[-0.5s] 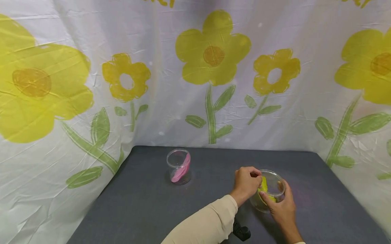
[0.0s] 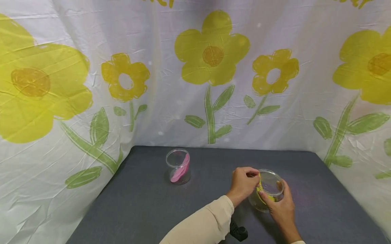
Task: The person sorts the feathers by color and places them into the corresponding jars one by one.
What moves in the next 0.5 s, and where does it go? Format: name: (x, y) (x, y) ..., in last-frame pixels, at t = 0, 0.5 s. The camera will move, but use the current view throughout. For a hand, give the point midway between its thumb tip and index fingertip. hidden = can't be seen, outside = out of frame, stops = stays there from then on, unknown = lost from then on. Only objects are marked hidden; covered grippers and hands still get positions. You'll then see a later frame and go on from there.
left hand: (256, 174) (232, 171)

